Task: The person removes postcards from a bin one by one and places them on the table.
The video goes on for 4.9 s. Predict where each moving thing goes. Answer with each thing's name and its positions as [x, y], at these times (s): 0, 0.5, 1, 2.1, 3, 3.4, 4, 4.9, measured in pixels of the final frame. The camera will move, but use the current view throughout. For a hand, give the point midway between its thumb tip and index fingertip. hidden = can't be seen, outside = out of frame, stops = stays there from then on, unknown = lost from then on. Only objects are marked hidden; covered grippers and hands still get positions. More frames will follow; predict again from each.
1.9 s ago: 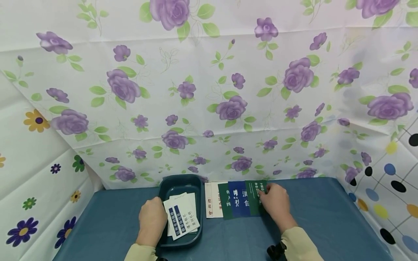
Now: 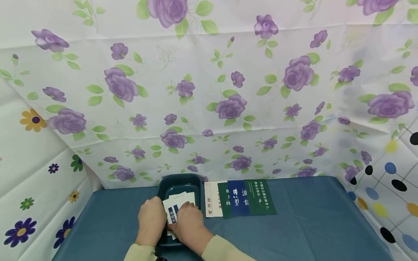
white postcard with two blue stripes: [176, 212] [175, 212] [176, 210] [176, 210] [177, 210] [185, 199] [219, 185] [272, 182]
right hand: [177, 214] [178, 218] [178, 217] [180, 209] [184, 205] [193, 195] [224, 187] [275, 183]

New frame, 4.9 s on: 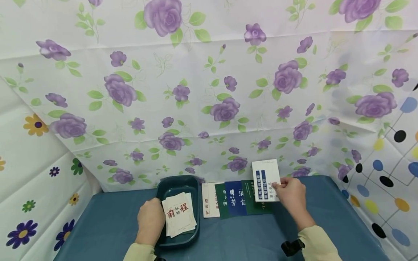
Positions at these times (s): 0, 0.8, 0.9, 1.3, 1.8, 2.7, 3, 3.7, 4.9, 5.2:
white postcard with two blue stripes: [266, 181] [269, 191] [269, 192] [270, 194] stops
right hand: [270, 182] [272, 196] [272, 196] [273, 197] [273, 195] [269, 186] [257, 179] [220, 182] [176, 213] [176, 210]

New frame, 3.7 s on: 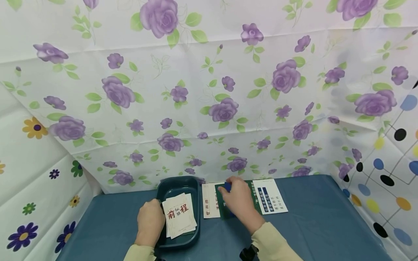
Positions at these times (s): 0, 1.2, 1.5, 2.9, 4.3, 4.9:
cream postcard with large red characters: [180, 215] [175, 212] [174, 212] [174, 213] [197, 186] [225, 175]
right hand: [219, 183] [176, 213] [176, 211] [180, 205] [202, 181] [230, 172]

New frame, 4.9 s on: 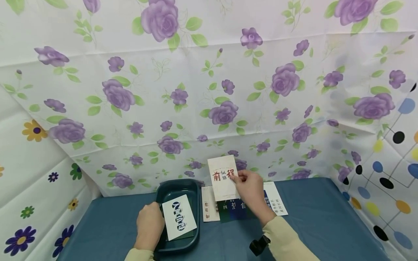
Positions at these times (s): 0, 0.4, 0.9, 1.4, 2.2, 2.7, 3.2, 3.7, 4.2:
cream postcard with large red characters: [225, 178] [244, 174] [269, 182] [281, 193] [277, 197] [277, 198] [275, 199] stops
right hand: [229, 175] [248, 172] [272, 179] [283, 191] [281, 195] [280, 196] [280, 195] [281, 193] [260, 178]

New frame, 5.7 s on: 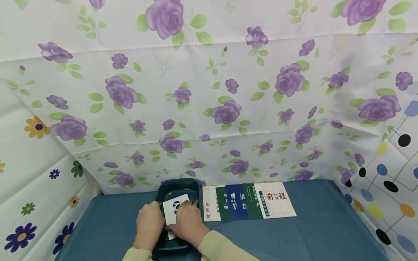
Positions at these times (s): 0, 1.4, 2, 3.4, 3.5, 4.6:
white postcard with blue circles: [176, 213] [175, 213] [175, 211] [219, 175] [223, 173] [274, 177]
right hand: [175, 213] [182, 211] [182, 207] [226, 174] [230, 172] [280, 179]

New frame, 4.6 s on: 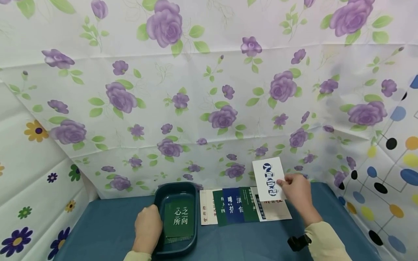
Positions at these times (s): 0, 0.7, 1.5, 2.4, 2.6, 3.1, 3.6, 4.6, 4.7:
white postcard with blue circles: [270, 179] [280, 199] [279, 200] stops
right hand: [276, 181] [285, 199] [285, 201] [286, 202] [286, 201] [269, 185] [235, 183] [183, 199] [178, 203]

